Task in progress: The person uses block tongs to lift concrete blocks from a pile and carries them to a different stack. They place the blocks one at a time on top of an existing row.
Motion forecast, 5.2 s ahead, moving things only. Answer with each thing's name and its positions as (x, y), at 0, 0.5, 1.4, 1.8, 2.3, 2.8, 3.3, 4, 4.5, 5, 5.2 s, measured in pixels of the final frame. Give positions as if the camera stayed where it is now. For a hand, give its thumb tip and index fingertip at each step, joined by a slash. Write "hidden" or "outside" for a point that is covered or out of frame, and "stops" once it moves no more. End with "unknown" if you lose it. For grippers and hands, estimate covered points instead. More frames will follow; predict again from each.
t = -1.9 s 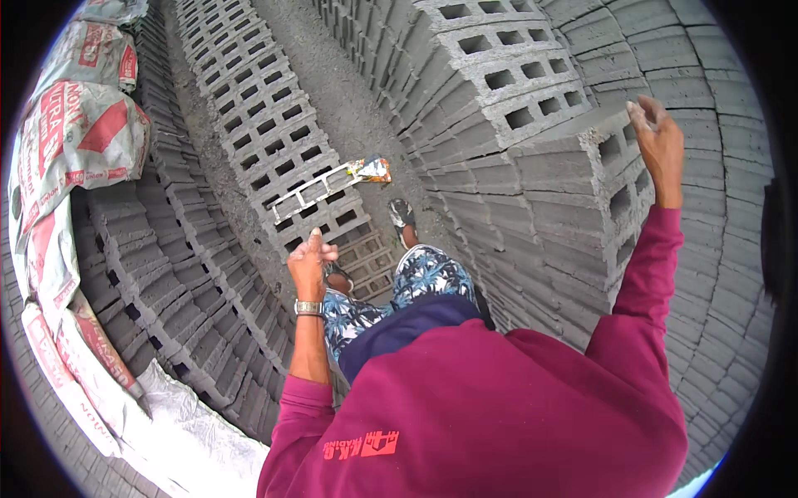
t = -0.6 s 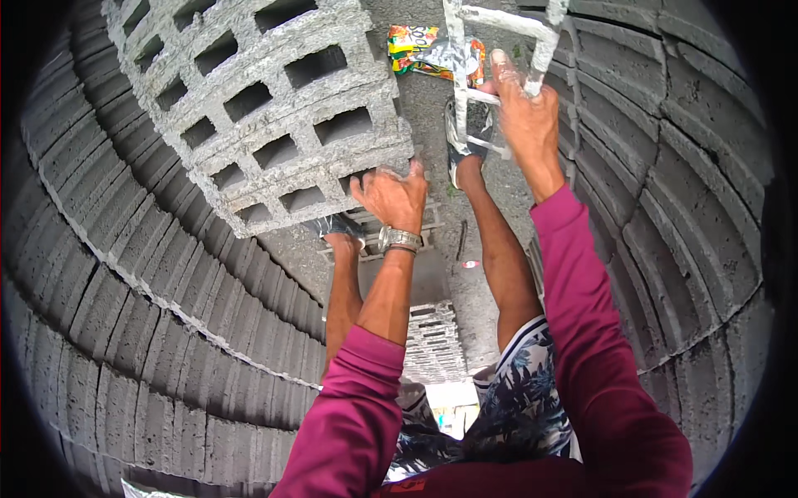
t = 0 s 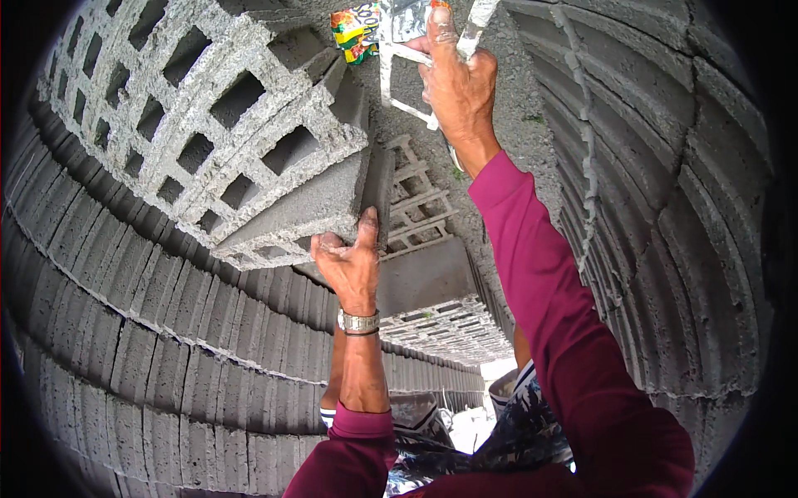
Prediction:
white metal ladder-shaped block tool: (424, 37) (418, 45) (485, 12) outside outside outside outside outside outside outside outside
gray hollow concrete block: (297, 239) (307, 232) (248, 214) stops
gray hollow concrete block: (239, 190) (239, 190) (239, 190) (239, 192) (249, 195) (259, 191) (257, 192) (228, 195) stops
left hand: (381, 231)/(353, 228) (374, 223)/(360, 247) (355, 147)/(312, 158) (343, 123)/(323, 158) (328, 172)/(313, 199) (324, 174)/(313, 198) (327, 171)/(313, 194) (292, 98)/(265, 123) (276, 94)/(262, 135) (273, 98)/(250, 144) (267, 103)/(242, 152)
right hand: (433, 19)/(415, 40) (403, 57)/(398, 66) (452, 41)/(445, 55) outside/(401, 16) outside (366, 14)/(368, 34) outside/(366, 10) outside outside outside outside

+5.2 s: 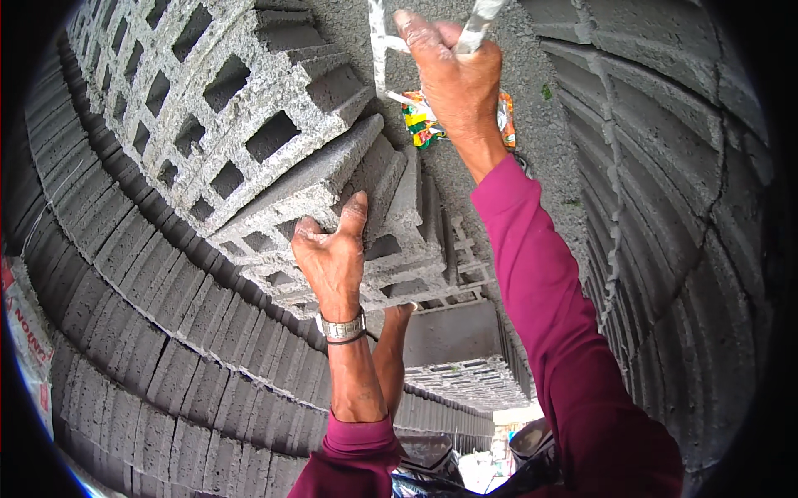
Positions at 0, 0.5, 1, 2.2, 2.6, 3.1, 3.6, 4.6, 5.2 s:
white metal ladder-shaped block tool: (424, 15) (482, 10) outside outside (351, 8) (242, 71) stops
gray hollow concrete block: (368, 295) (368, 295) (368, 295) (368, 295) (368, 295) (368, 295) (352, 298) hidden hidden
gray hollow concrete block: (227, 179) (227, 179) (233, 174) (258, 155) stops
left hand: (359, 197)/(334, 237) (387, 166)/(362, 201) (339, 94)/(314, 127) (328, 117)/(301, 167) (351, 194)/(315, 175) (311, 303)/(293, 290) (324, 294)/(318, 298) unknown
right hand: (402, 36)/(409, 68) (454, 52)/(454, 77) (446, 31)/(451, 66) outside/(375, 7) (432, 87)/(453, 59) (375, 298)/(402, 278) (394, 273)/(423, 267) unknown

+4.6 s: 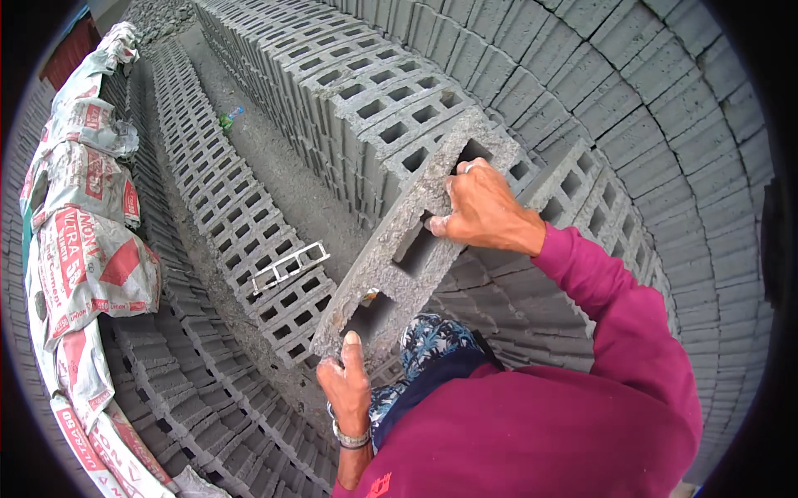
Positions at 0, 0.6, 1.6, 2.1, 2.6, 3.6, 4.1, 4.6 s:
gray hollow concrete block: (409, 243) (514, 180) hidden hidden (551, 161) stops
gray hollow concrete block: (307, 342) (307, 342) (307, 342) (320, 341) (304, 360) (485, 154) (519, 136) (519, 136)
left hand: (351, 337)/(353, 372) (503, 208)/(476, 239) (296, 361)/(285, 370) (298, 361)/(293, 370) (277, 407)/(274, 422) (465, 170)/(438, 200) (344, 217)/(343, 226) (275, 352)/(270, 360)
right hand: (439, 226)/(464, 205) (536, 160)/(559, 155) (326, 333)/(340, 327) (334, 333)/(348, 328) (321, 349)/(338, 339) (512, 128)/(529, 125) (509, 87)/(520, 83) (317, 314)/(330, 309)

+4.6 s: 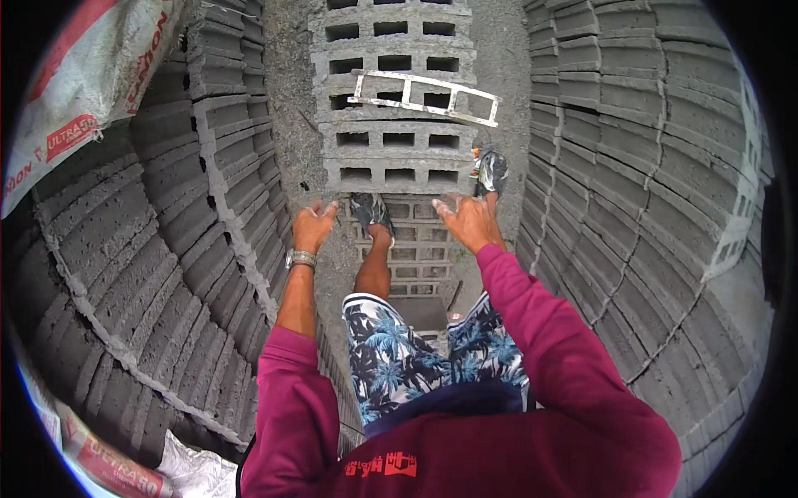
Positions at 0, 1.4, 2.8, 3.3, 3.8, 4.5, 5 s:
gray hollow concrete block: (399, 176) (739, 359) hidden hidden hidden hidden hidden
gray hollow concrete block: (398, 139) (398, 139) (398, 139) (398, 139) (395, 147) (492, 258) hidden
left hand: (332, 205)/(315, 204) (607, 456)/(546, 454) (414, 131)/(394, 147) (331, 154)/(309, 153) (339, 156)/(323, 165) (300, 324)/(283, 329) unknown
right hand: (436, 204)/(453, 203) (743, 346)/(748, 327) unknown

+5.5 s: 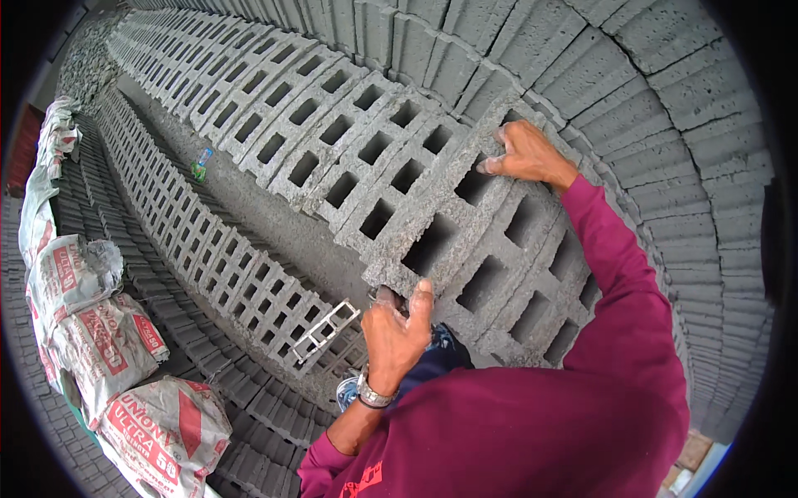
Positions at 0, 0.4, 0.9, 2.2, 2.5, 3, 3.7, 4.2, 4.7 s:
gray hollow concrete block: (454, 209) (482, 179) (474, 167) stops
left hand: (429, 281)/(404, 315) (400, 309)/(402, 300) (258, 384)/(260, 383) (294, 427)/(297, 424) (245, 392)/(246, 391) (264, 373)/(258, 369) (265, 365)/(262, 365) (270, 366)/(265, 364) (273, 369)/(272, 368)
right hand: (491, 168)/(524, 149) (497, 158)/(515, 132) (439, 271)/(455, 229) (429, 290)/(447, 245) (470, 345)/(489, 297) (548, 367)/(571, 352) (537, 368)/(559, 354) stops

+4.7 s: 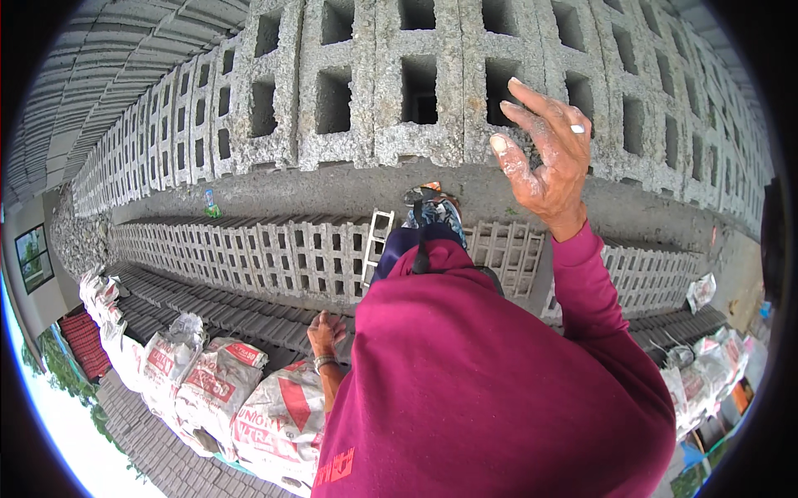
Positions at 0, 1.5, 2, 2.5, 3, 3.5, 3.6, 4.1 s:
left hand: (324, 312)/(329, 312) (373, 343)/(377, 341) (403, 351)/(408, 349) (367, 349)/(372, 348) (366, 339)/(370, 336) (388, 341)/(393, 338) stops
right hand: (494, 143)/(511, 114) (410, 215)/(413, 203) (496, 216)/(493, 209) (513, 269)/(501, 262) (506, 258)/(494, 252) (487, 251)/(485, 244) (485, 252)/(484, 244) (477, 272)/(488, 258)

